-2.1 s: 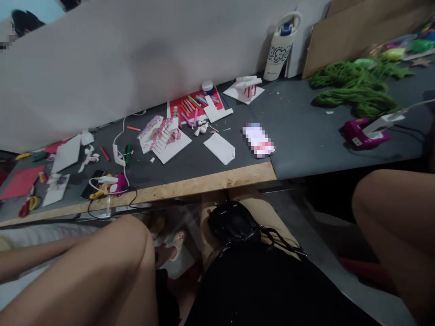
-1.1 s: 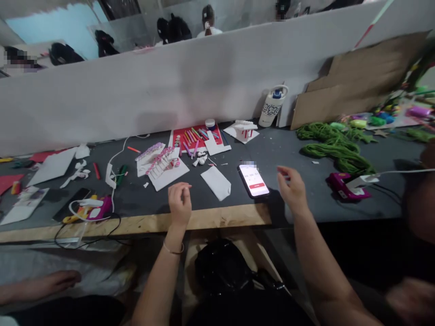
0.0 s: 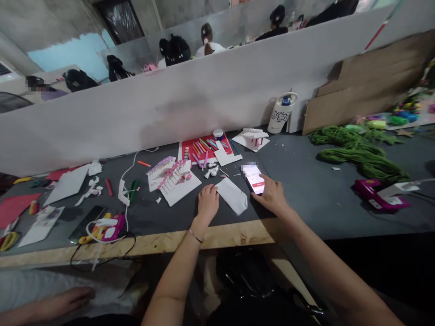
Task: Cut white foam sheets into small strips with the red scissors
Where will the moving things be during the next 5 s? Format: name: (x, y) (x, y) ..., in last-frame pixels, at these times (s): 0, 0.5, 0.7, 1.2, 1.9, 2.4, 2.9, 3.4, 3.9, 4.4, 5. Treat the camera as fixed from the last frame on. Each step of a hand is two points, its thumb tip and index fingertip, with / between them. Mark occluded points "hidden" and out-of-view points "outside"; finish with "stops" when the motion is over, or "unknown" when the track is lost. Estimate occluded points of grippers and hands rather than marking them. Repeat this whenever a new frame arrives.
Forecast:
smartphone: (255, 179) (247, 171) (246, 172) (250, 172) (250, 172) (250, 172) (250, 172) (249, 171) (246, 168) (236, 129) (232, 122)
white tissue paper: (232, 195) (230, 195) (230, 197) (236, 197) (231, 197) (229, 191) (234, 203) (238, 205) (236, 203) stops
left hand: (214, 196)/(217, 189) (216, 195)/(218, 193) (220, 194)/(219, 191) (172, 203)/(166, 201) (222, 187)/(216, 187) (226, 182)/(221, 183) (216, 196)/(212, 192) (234, 198)/(234, 200) (230, 195)/(231, 196) (228, 199)/(231, 198) (229, 202)/(235, 200)
right hand: (254, 191)/(258, 177) (244, 184)/(254, 171) (238, 186)/(242, 173) (237, 195)/(240, 197) (232, 200)/(234, 199) (236, 201)/(240, 205) (242, 197)/(246, 198) (254, 178)/(259, 173) (239, 177)/(249, 161) (230, 139)/(239, 123) (227, 132)/(235, 115)

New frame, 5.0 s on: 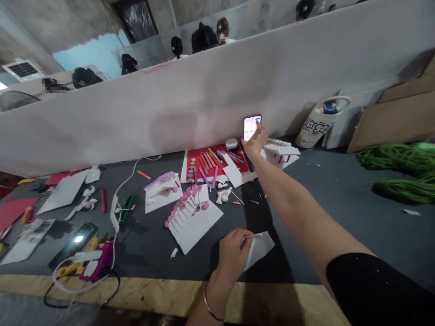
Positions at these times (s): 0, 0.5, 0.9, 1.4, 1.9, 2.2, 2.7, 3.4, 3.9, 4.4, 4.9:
smartphone: (252, 130) (249, 131) (250, 133) (259, 139) stops
white tissue paper: (257, 248) (257, 247) (253, 247) (260, 253) (260, 259) (258, 257) (264, 266) (261, 264) (258, 262) (262, 271) (261, 258)
left hand: (245, 240)/(253, 238) (244, 239)/(252, 237) (247, 232)/(247, 232) (258, 233)/(253, 237) (264, 233)/(261, 236) (266, 232)/(265, 235) (272, 240)/(266, 242) (269, 238)/(270, 242) (272, 240)/(267, 243) (272, 243)/(267, 247) (270, 236)/(269, 239)
right hand: (244, 142)/(256, 121) (240, 141)/(255, 119) (242, 139)/(259, 125) (265, 234)/(265, 233) (269, 237)/(265, 232) (268, 233)/(266, 228) (277, 238)/(270, 243) (270, 239)/(267, 237) (272, 236)/(270, 238) (277, 246)/(271, 249) (270, 236)/(269, 238)

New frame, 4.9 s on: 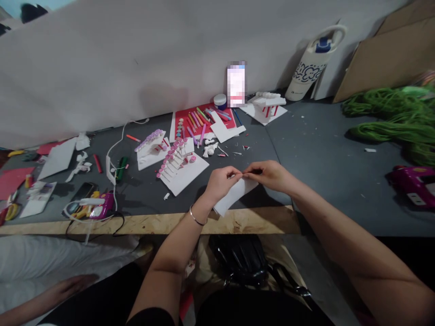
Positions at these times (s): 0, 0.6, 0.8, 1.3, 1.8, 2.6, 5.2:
white foam sheet: (58, 158) (58, 158) (58, 158) (58, 158) (58, 158) (58, 158) (262, 166)
left hand: (242, 176)/(241, 180) (245, 176)/(237, 179) (242, 177)/(237, 180) (241, 179)/(241, 181) (245, 179)/(241, 180) (246, 176)/(239, 180) (233, 208)/(231, 200)

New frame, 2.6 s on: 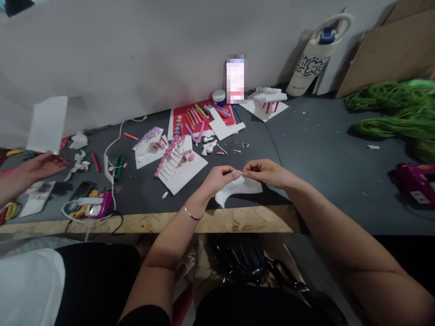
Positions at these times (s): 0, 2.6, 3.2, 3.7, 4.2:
white tissue paper: (238, 187) hidden (304, 177) stops
white foam sheet: (48, 125) (243, 177) (247, 164) (244, 160) (238, 157)
left hand: (245, 174)/(238, 178) (231, 207)/(230, 199) (225, 190)/(223, 182) (221, 180)/(217, 178) (215, 175)/(211, 174)

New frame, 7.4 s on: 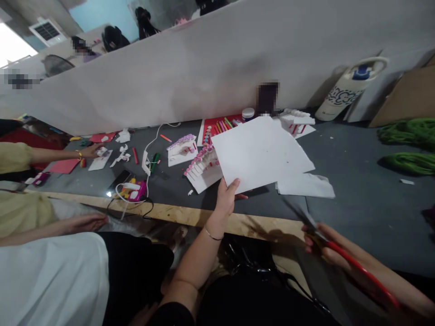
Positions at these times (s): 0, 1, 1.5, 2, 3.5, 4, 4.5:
white foam sheet: (260, 154) (285, 163) (273, 164) (263, 164) (260, 174) stops
red and yellow scissors: (323, 241) (313, 196) (315, 197) (317, 198) (311, 189) (314, 189) hidden
white foam model with pink flowers: (204, 168) (206, 164) (212, 160) (221, 178) (226, 198) hidden hidden
left hand: (245, 178)/(237, 173) (197, 179)/(185, 168) (200, 175)/(195, 167) (230, 181)/(236, 184) (220, 175)/(226, 181) (228, 176)/(227, 177) (233, 175)/(226, 179)
right hand: (312, 241)/(301, 229) (291, 193)/(298, 195) unknown

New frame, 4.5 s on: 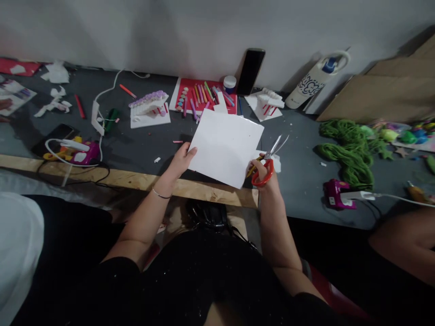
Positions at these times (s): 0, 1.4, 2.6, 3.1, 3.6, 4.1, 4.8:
white foam sheet: (226, 147) (238, 146) (226, 133) (226, 130) (222, 124) (233, 113) (235, 108)
red and yellow scissors: hidden (257, 166) (264, 154) (264, 151) (262, 163) stops
white foam model with pink flowers: hidden (220, 147) (214, 147) (213, 142) (209, 136) (233, 133) (238, 133)
left hand: (201, 147)/(194, 152) (199, 163)/(204, 164) (195, 153)/(191, 155) (197, 150)/(189, 153) (195, 147)/(187, 150) (199, 149)/(200, 147) (205, 155)/(203, 150)

